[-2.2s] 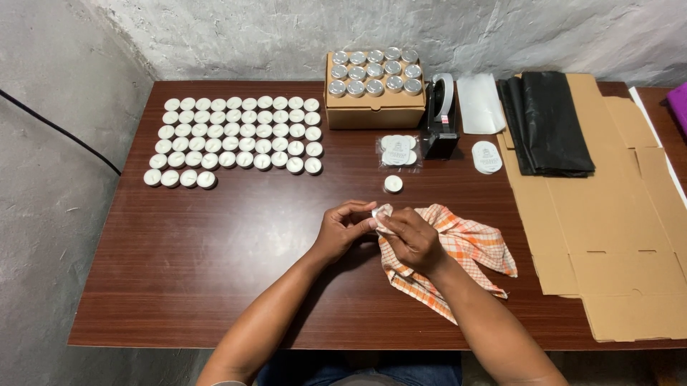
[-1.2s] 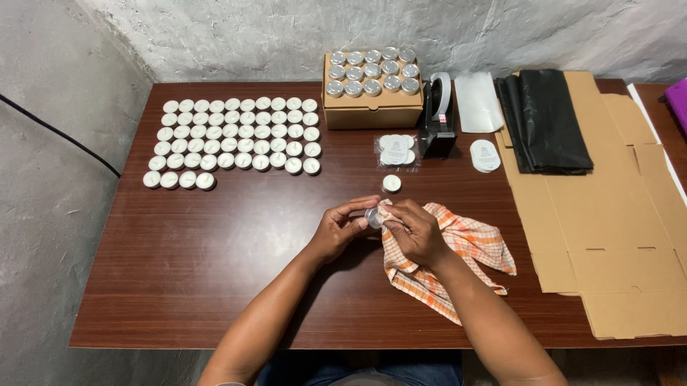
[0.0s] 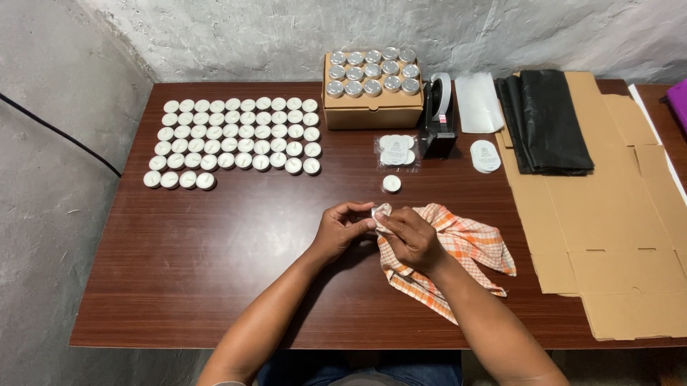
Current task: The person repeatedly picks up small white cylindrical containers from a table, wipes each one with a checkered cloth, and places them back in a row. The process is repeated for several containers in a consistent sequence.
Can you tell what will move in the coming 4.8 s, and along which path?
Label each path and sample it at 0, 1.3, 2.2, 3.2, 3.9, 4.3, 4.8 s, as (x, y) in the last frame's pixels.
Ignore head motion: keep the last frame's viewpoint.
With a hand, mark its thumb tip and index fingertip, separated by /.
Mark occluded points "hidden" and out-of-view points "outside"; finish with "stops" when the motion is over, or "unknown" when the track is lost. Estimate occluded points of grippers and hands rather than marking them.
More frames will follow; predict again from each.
white tealight candle in metal cup: (377, 213) (373, 213) (352, 193) (368, 183) stops
left hand: (375, 222)/(372, 205) (376, 224)/(372, 202) (356, 202)/(351, 180) (363, 199)/(361, 173) (221, 184)/(198, 170) (220, 184)/(196, 170) (221, 189)/(205, 179)
right hand: (378, 228)/(374, 216) (378, 227)/(378, 213) (429, 210)/(426, 203) stops

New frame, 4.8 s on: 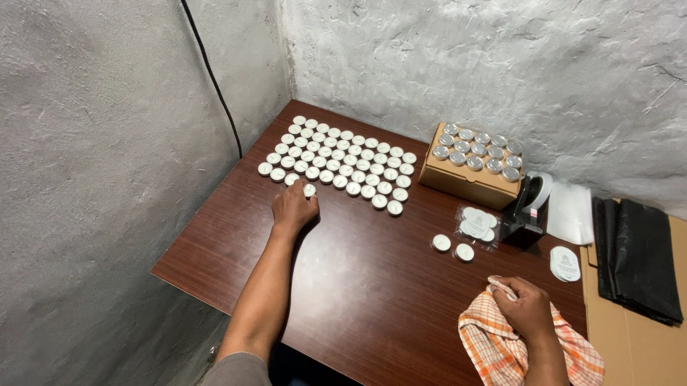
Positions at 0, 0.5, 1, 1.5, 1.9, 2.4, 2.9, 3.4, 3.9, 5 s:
orange and white checkered cloth: (515, 340) (516, 341) (513, 341) (532, 346) (537, 341) (534, 334) stops
white tealight candle in metal cup: (309, 191) (333, 193) (384, 210) (428, 251) (444, 268) (444, 276) (448, 279) (448, 269) (447, 268) (450, 282)
left hand: (314, 197)/(304, 184) (339, 200)/(330, 185) (383, 220)/(378, 200) (425, 259)/(428, 239) (438, 280)/(442, 259) (441, 284)/(444, 263) (440, 287)/(441, 266) (444, 279)/(451, 260) (445, 279)/(446, 261) (446, 286)/(453, 269)
right hand: (494, 289)/(492, 281) (493, 290)/(489, 280) (481, 287)/(478, 276) (465, 285)/(464, 271) (463, 284)/(460, 272) (452, 288)/(450, 274) (458, 281)/(454, 269) stops

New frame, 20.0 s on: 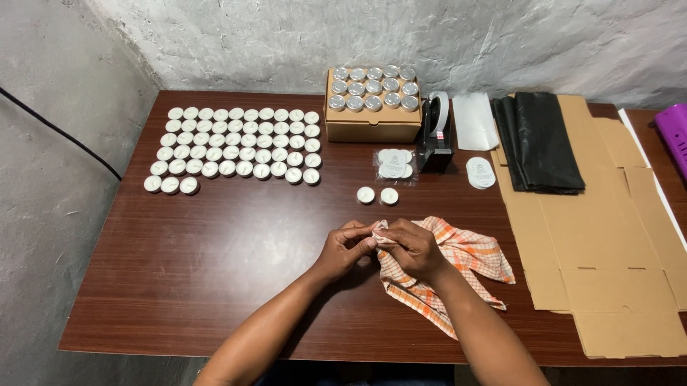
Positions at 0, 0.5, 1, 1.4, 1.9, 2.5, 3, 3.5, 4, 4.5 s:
white tealight candle in metal cup: (376, 233) (376, 233) (372, 233) (370, 226) (369, 226) (371, 229) (376, 235) (375, 233) (371, 227) (348, 209)
left hand: (375, 241)/(377, 222) (374, 242)/(375, 220) (372, 243)/(376, 217) (368, 234)/(369, 215) (369, 233)/(367, 218) (376, 237)/(372, 218) (377, 241)/(380, 222) (375, 239)/(378, 217) (370, 233)/(371, 212) (348, 217)/(346, 197)
right hand: (376, 240)/(372, 233) (381, 235)/(381, 224) (379, 236)/(380, 225) (378, 235)/(379, 222) (376, 238)/(376, 229) (374, 241)/(372, 234) (378, 238)/(374, 231) (381, 234)/(380, 225) (380, 237)/(382, 228) (412, 227)/(410, 220)

